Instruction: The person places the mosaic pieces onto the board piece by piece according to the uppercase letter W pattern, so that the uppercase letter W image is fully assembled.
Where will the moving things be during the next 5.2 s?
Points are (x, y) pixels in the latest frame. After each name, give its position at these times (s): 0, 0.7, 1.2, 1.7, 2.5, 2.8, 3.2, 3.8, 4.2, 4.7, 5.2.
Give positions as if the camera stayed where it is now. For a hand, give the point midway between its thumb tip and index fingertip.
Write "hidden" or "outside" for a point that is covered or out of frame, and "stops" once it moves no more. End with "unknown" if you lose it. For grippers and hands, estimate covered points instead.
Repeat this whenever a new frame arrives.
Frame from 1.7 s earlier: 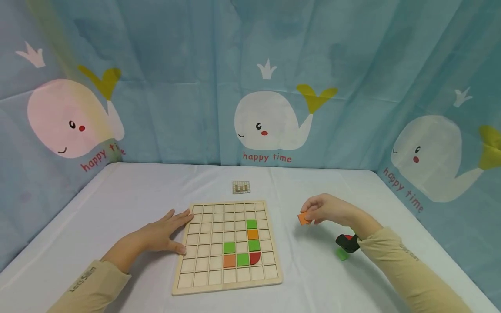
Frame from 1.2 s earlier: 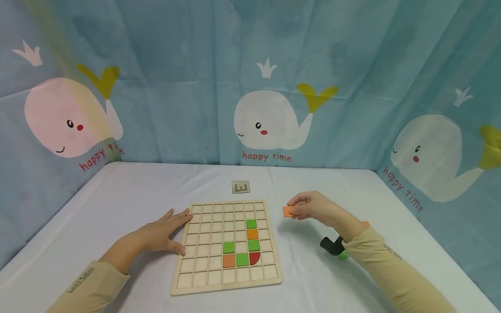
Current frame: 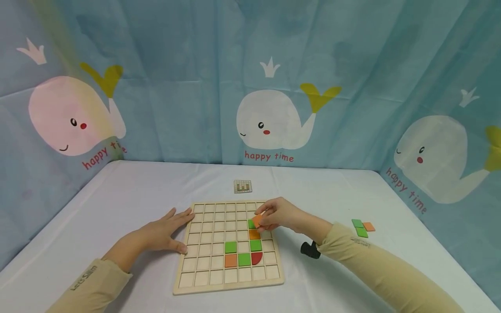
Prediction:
orange square mosaic tile: (258, 221) (245, 225) (234, 231) (231, 235) stops
right hand: (252, 221) (238, 225) (228, 228) (224, 233) (228, 228) (226, 231) (236, 222) (270, 210) (287, 209) (307, 213) (334, 242)

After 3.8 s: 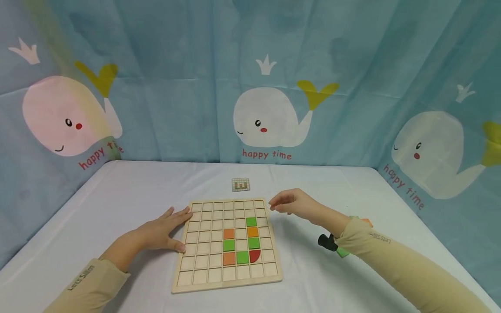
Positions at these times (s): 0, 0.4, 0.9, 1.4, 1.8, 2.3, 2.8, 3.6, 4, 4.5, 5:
light green square mosaic tile: (343, 252) (343, 252) (343, 252) (343, 252) (343, 252) (339, 249) (337, 244) (323, 229) (310, 226) (295, 223) (281, 227)
right hand: (268, 209) (285, 207) (305, 211) (332, 240) (337, 252) (337, 254) (335, 249) (319, 233) (305, 225) (291, 224) (277, 227)

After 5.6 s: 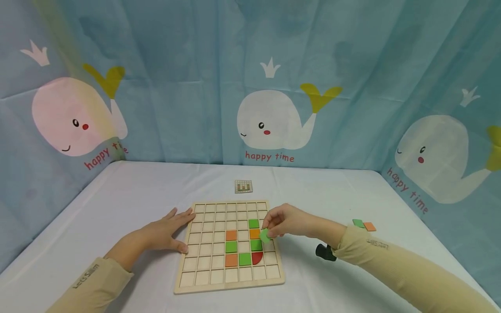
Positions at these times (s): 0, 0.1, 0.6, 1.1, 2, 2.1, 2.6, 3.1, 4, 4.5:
light green square mosaic tile: (266, 236) (262, 237) (248, 240) (237, 246) (222, 251) (220, 252) (218, 258) stops
right hand: (261, 237) (257, 237) (243, 240) (231, 245) (215, 250) (214, 250) (210, 259) (210, 260) (213, 263) (229, 241)

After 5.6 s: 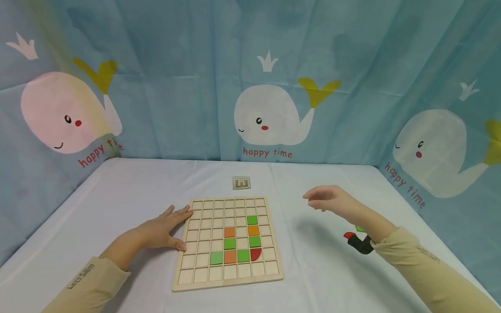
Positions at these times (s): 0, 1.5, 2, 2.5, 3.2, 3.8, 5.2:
orange square mosaic tile: (368, 222) (368, 222) (368, 222) (368, 222) (368, 221) (368, 215) (329, 197)
right hand: (303, 203) (357, 212) (362, 219) (362, 225) (363, 226) (364, 221) (325, 198)

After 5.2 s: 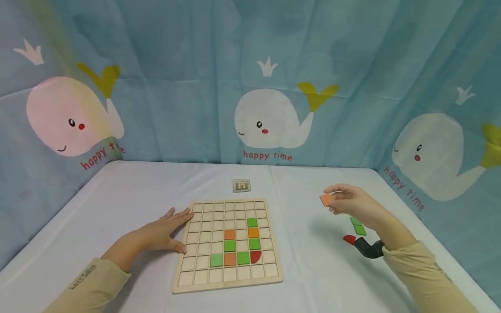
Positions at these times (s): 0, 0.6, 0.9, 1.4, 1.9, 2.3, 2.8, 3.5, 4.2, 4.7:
orange square mosaic tile: (327, 199) (298, 200) (283, 203) (260, 213) (244, 222) (232, 224) (215, 226) (206, 235) stops
right hand: (324, 200) (295, 200) (280, 204) (256, 212) (240, 222) (227, 224) (209, 227) (197, 235) (202, 235) (226, 225)

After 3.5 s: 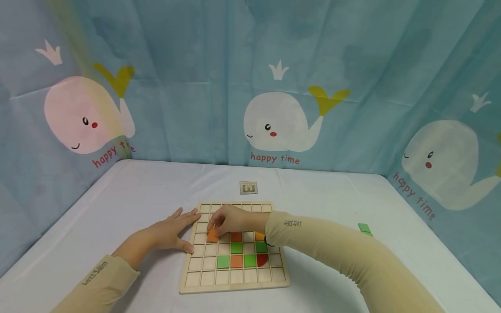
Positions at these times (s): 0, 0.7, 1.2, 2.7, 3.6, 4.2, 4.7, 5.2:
right hand: (205, 236) (209, 235) (233, 226) (315, 200) (346, 209) (356, 220) (361, 225) (362, 229)

